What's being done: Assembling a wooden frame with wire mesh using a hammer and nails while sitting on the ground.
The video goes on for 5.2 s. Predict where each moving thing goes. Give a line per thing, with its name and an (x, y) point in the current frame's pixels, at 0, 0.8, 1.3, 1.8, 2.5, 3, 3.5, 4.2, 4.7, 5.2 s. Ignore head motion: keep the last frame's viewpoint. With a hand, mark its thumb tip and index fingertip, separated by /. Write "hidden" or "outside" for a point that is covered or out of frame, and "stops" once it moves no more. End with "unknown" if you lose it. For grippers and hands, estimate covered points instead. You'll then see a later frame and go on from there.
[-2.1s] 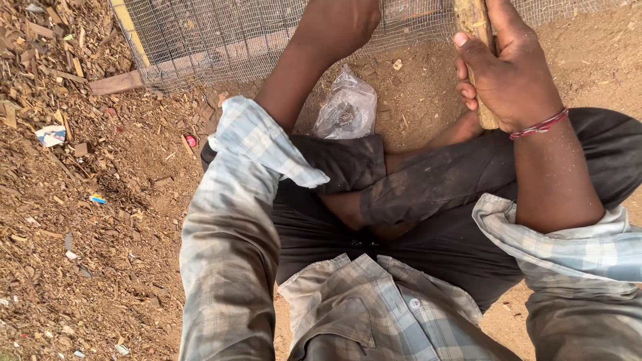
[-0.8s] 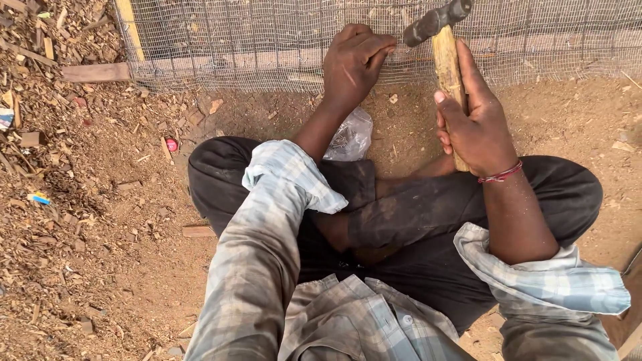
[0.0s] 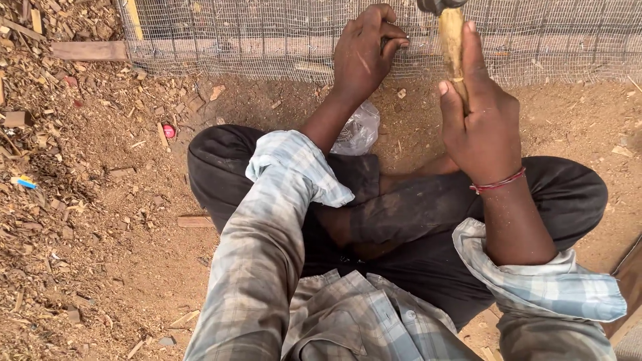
wooden-handled hammer: (452, 45) (454, 53) (455, 46) (477, 48) (434, 67) (472, 72) (482, 66) (523, 64) (527, 63) (497, 57)
left hand: (403, 38)/(389, 13) (390, 52)/outside (392, 50)/(376, 1) (390, 51)/(373, 1) (390, 55)/(379, 22) (350, 132)/(351, 131) (345, 136)/(348, 137) (423, 56)/(429, 48) (439, 33)/(432, 33) (446, 38)/(440, 32)
right hand: (439, 84)/(469, 28) (452, 95)/(475, 45) (450, 90)/(472, 42) (469, 89)/(495, 39) (447, 87)/(472, 40) (461, 94)/(485, 47) (469, 84)/(494, 39) (516, 67)/(533, 34) (524, 61)/(527, 38) (483, 82)/(519, 40)

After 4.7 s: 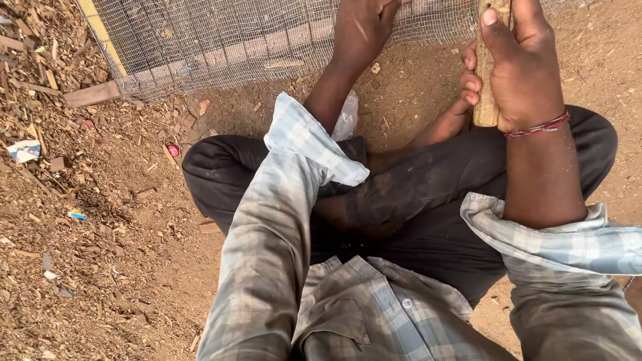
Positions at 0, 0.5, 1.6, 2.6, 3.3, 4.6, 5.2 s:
wooden-handled hammer: (494, 15) (453, 18) (459, 30) (453, 25) (520, 20) (634, 33) (628, 26)
wooden frame with wire mesh: (276, 22) (276, 22) (276, 22) (276, 22) (276, 22) (276, 22) (302, 16)
left hand: outside (409, 2)/outside (410, 16)/outside (410, 14)/(396, 6) (415, 12)/(402, 6) outside (172, 91)/(182, 94)
right hand: (487, 15)/outside (445, 50)/outside (470, 38)/outside (453, 55)/(484, 10) (497, 60)/(532, 6) (601, 25)/(636, 15) (591, 2)/outside

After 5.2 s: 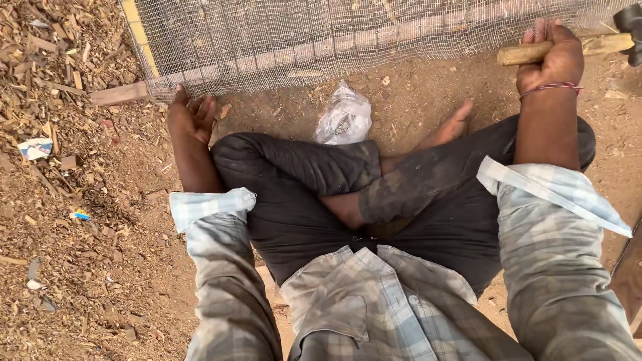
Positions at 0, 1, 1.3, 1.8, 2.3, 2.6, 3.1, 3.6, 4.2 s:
wooden-handled hammer: (592, 46) (502, 73) (496, 65) (447, 53) (411, 74) (413, 74) (429, 65) (433, 38) (439, 36)
wooden frame with wire mesh: (306, 28) (303, 33) (297, 48) stops
left hand: (179, 88)/(188, 93) (95, 99)/(104, 99) (316, 128)/(313, 127) (344, 129)/(344, 130) (345, 123)/(350, 117) (378, 38)/(379, 34) (383, 30)/(385, 25) (384, 32)/(379, 27) (383, 37)/(371, 27)
right hand: (560, 25)/(558, 20) (459, 65)/(459, 59) (462, 60)/(460, 56) (430, 77)/(444, 69) (407, 102)/(427, 84) (403, 104)/(421, 84) (415, 85)/(421, 85) (420, 64)/(435, 18) (432, 73)/(449, 28)

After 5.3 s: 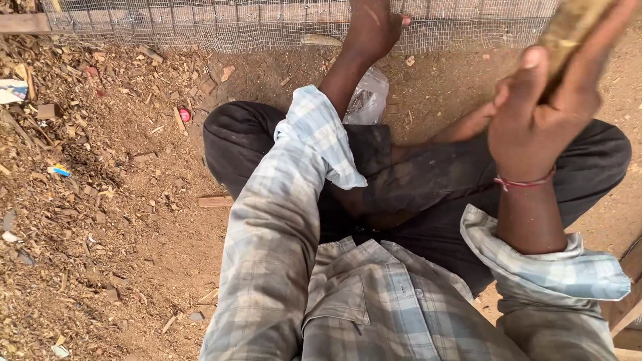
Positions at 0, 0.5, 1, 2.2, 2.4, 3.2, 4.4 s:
wooden-handled hammer: (574, 25) (517, 20) (540, 20) (480, 47) (483, 44) (560, 40) (548, 32)
left hand: (409, 17)/outside (404, 17)/outside (405, 13)/(395, 4) (352, 109)/(352, 111) (349, 112)/(349, 114) (422, 50)/(426, 55) (478, 1)/(468, 4)
right hand: (524, 71)/(591, 21) (503, 63)/(549, 3) (510, 54)/outside (471, 62)/(495, 22) (475, 61)/(496, 22) (556, 51)/(585, 16) (522, 64)/(576, 19)

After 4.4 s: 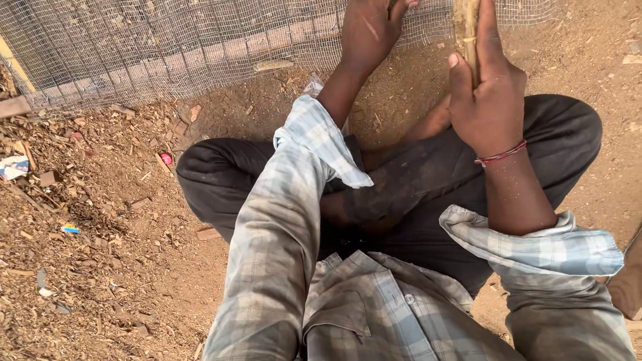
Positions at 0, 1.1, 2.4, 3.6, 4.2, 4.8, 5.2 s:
wooden-handled hammer: (465, 22) (459, 25) (593, 26) outside outside (579, 9) (538, 39)
wooden frame with wire mesh: (266, 28) (266, 28) (266, 28) (261, 7) (239, 3) (263, 32) (263, 32)
left hand: outside/(402, 2) (418, 17)/outside (417, 13)/(402, 12) (414, 18)/outside (365, 15)/outside (334, 140)/(333, 137) (343, 133)/(344, 132)
right hand: (451, 56)/(487, 4) (471, 55)/(516, 21) (529, 60)/(611, 5) outside outside (557, 5)/outside (503, 74)/(516, 59)

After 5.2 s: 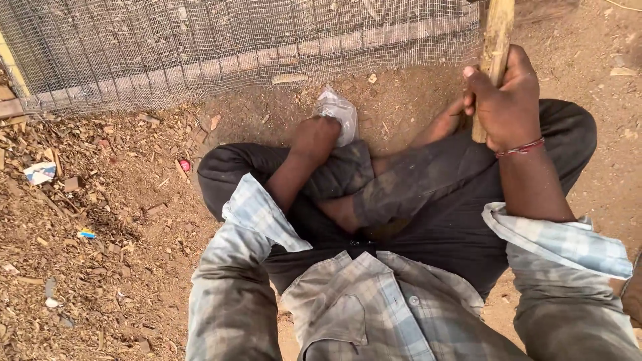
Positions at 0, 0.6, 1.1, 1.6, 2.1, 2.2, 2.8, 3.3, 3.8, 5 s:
wooden-handled hammer: (498, 38) (508, 37) (510, 41) (506, 43) (479, 48) (473, 46) (461, 49) (465, 55) (459, 64) (527, 51)
left hand: (330, 132)/(331, 132) (373, 76)/(374, 76) (432, 23)/(438, 14) (427, 23)/(433, 14) (428, 25)/(433, 6) (427, 26)/outside (425, 25)/(417, 9) (435, 44)/outside (435, 44)/(423, 14) (439, 44)/(424, 27)
right hand: (468, 71)/(480, 57) (479, 64)/(488, 56) (483, 64)/(487, 59) (482, 62)/(485, 58) (460, 76)/(474, 58) (455, 79)/(478, 47) (450, 82)/(474, 44) (471, 71)/(507, 47) (450, 88)/(480, 68) (484, 78)/(520, 46)

